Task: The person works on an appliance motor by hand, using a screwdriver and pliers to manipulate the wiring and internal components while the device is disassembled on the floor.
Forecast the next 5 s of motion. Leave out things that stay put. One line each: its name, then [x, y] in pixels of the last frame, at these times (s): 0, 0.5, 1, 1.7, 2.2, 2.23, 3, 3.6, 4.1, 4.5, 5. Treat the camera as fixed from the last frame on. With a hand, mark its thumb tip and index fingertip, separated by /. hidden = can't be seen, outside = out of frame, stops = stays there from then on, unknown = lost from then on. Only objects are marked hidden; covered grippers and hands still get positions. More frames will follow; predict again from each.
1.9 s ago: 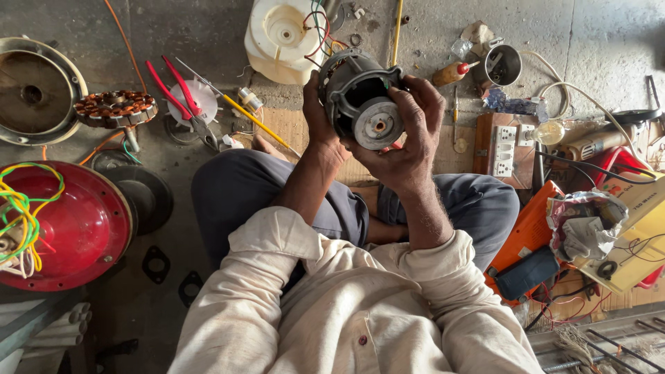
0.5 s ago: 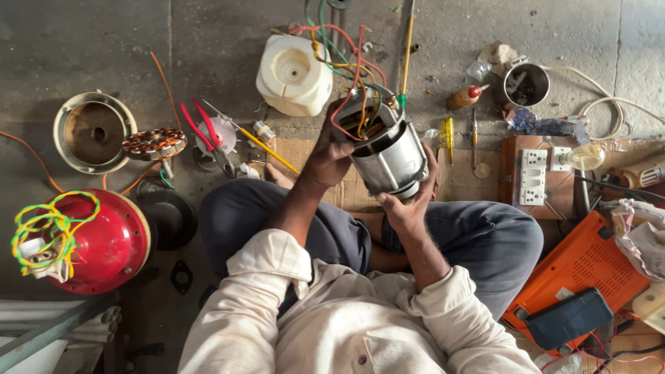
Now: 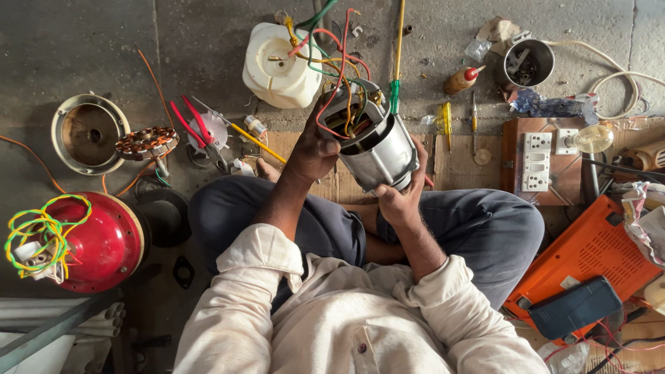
silver electric motor with coloured wires: [371, 140] [391, 140] [375, 143] [366, 136] [381, 136] [380, 136] [393, 161] [358, 141] [355, 153] [356, 160] [363, 157]
left hand: [335, 148]/[344, 93] [351, 153]/[359, 97] [356, 145]/[371, 103] [355, 117]/[360, 110] [359, 126]/[352, 110] [359, 128]/[351, 111] [385, 197]/[374, 127] [338, 160]/[335, 111] [323, 136]/[359, 113] [331, 151]/[350, 118] [343, 159]/[349, 118]
right hand: [382, 190]/[410, 135] [440, 160]/[383, 138] [406, 157]/[347, 174] [409, 149]/[364, 140] [423, 153]/[357, 152] [423, 153]/[358, 152] [402, 159]/[376, 139] [377, 182]/[393, 125] [333, 189]/[394, 148] [336, 196]/[350, 166] [335, 192]/[345, 169]

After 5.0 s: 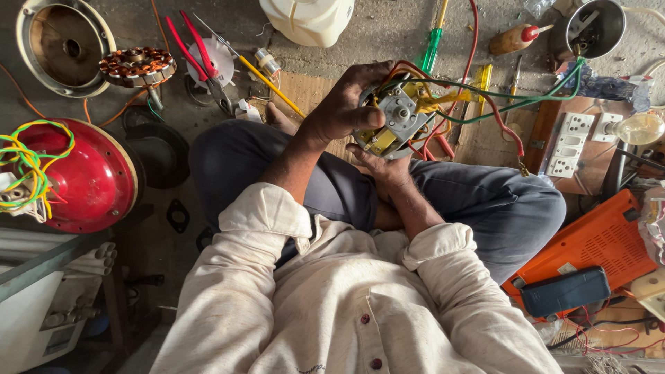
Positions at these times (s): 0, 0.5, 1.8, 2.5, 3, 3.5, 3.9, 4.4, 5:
silver electric motor with coloured wires: [396, 117] [397, 106] [401, 117] [406, 145] [394, 69] [400, 88] [403, 88] [408, 93] [405, 94]
left hand: [378, 121]/[389, 67] [394, 117]/[411, 62] [362, 98]/[412, 37] [401, 137]/[427, 98] [367, 50]/[386, 28] [383, 63]/[387, 50] [382, 65]/[388, 56] [385, 69]/[398, 53] [384, 69]/[398, 54]
right hand: [354, 151]/[369, 125] [365, 143]/[374, 113] [355, 134]/[362, 112] [418, 189]/[400, 135] [449, 114]/[400, 89] [461, 99]/[413, 81] [472, 106]/[413, 90] [393, 153]/[423, 133] [379, 158]/[406, 141]

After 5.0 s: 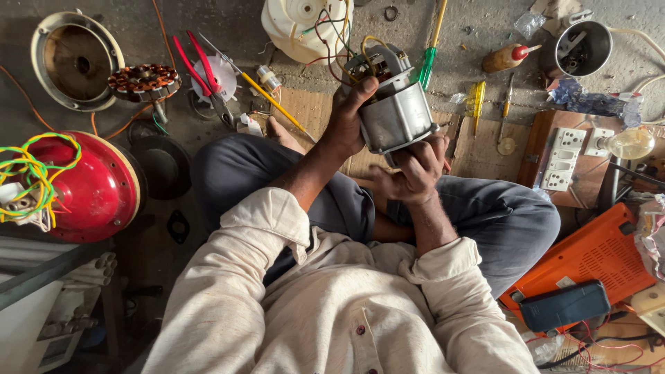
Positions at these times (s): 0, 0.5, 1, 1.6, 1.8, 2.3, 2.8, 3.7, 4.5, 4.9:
silver electric motor with coloured wires: [391, 106] [393, 115] [396, 117] [394, 111] [393, 110] [394, 109] [389, 109] [390, 108] [401, 112] [414, 103]
left hand: [370, 82]/[384, 69] [363, 98]/[387, 74] [363, 99]/[385, 78] [369, 92]/[385, 72] [369, 93]/[382, 72] [366, 89]/[378, 73] [375, 87]/[383, 75] [375, 89]/[383, 74] [383, 94]/[398, 78] [372, 92]/[416, 90]
right hand: [368, 166]/[392, 151] [470, 144]/[417, 112] [479, 156]/[429, 130] [481, 140]/[425, 108] [479, 140]/[423, 108] [474, 133]/[429, 133] [431, 158]/[420, 147] [408, 147]/[420, 104] [416, 159]/[436, 109] [422, 143]/[460, 92]

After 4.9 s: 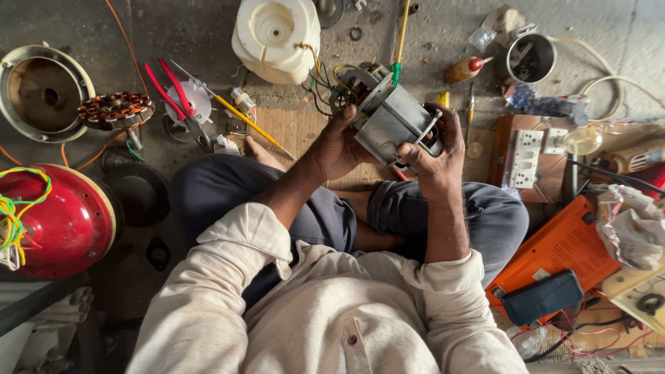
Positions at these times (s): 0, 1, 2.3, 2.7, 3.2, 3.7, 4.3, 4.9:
silver electric motor with coloured wires: [388, 116] [370, 89] [372, 93] [375, 101] [381, 102] [378, 93] [370, 87] [372, 88]
large combination pliers with faded red handles: [400, 172] hidden [438, 205] [403, 199] [412, 192] [408, 181] [406, 174] [409, 196]
left hand: [349, 108]/[387, 105] [306, 94]/[364, 70] [317, 92]/[372, 73] [316, 100]/[370, 77] [325, 107]/[372, 84] [332, 102]/[367, 79] [322, 98]/[360, 72] [322, 97]/[358, 77]
right hand: [400, 150]/[426, 106] [398, 160]/[418, 139] [449, 225]/[417, 205] [441, 223]/[412, 200] [437, 212]/[403, 203] [457, 198]/[415, 184] [438, 185]/[391, 178] [434, 196]/[396, 185]

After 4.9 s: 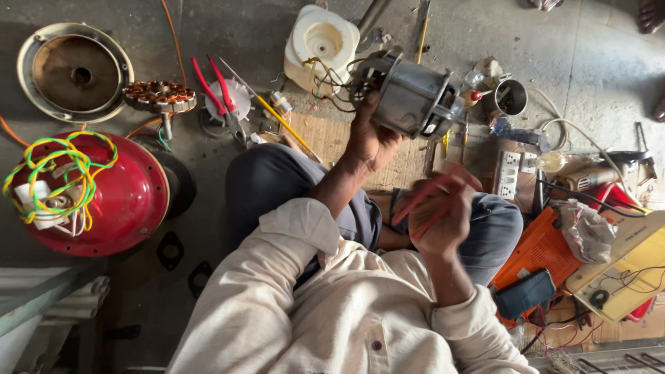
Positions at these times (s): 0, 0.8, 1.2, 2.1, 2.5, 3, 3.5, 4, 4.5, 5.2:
silver electric motor with coloured wires: [407, 96] [400, 96] [394, 97] [405, 105] [394, 108] [407, 108] [402, 107] [394, 100] [397, 102] [391, 98]
large combination pliers with faded red handles: [449, 181] [475, 170] [449, 162] [509, 114] [526, 121] [547, 142] [523, 143] [507, 145] [466, 166] [489, 171]
right hand: [462, 185]/[427, 177] [483, 184]/[453, 165] [456, 175]/[420, 173] [498, 135]/[505, 118] [502, 144]/[512, 127] [507, 154]/[517, 133] [492, 161]/[497, 149] [489, 163]/[478, 149] [459, 179]/[433, 176] [465, 189]/[438, 175]

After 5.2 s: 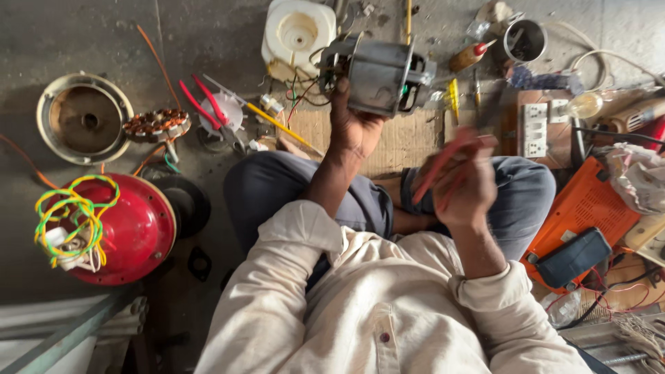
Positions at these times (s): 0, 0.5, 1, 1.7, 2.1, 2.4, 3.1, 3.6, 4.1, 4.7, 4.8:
silver electric motor with coloured wires: [376, 76] [372, 80] [381, 78] [390, 88] [391, 91] [377, 82] [340, 63] [346, 66] [348, 68] [355, 81] [354, 80]
large combination pliers with faded red handles: [470, 140] [423, 145] [400, 142] [425, 125] [425, 125] [425, 125] [417, 126] [455, 135] [449, 145] [432, 185] [433, 180]
left hand: [342, 86]/[365, 67] [340, 86]/[362, 67] [344, 85]/[361, 69] [360, 86]/[373, 72] [363, 90]/[376, 74] [341, 80]/[356, 65] [295, 72]/[317, 44] [302, 73]/[321, 46] [307, 77]/[325, 48] [303, 79]/[335, 56] [304, 78]/[337, 56]
right hand: [472, 159]/[440, 148] [443, 147]/[420, 151] [402, 159]/[422, 136] [405, 121]/[429, 82] [408, 125]/[430, 87] [406, 128]/[428, 79] [422, 156]/[422, 148] [446, 170]/[448, 138] [438, 186]/[437, 154] [429, 218]/[415, 212] [424, 218]/[415, 204]

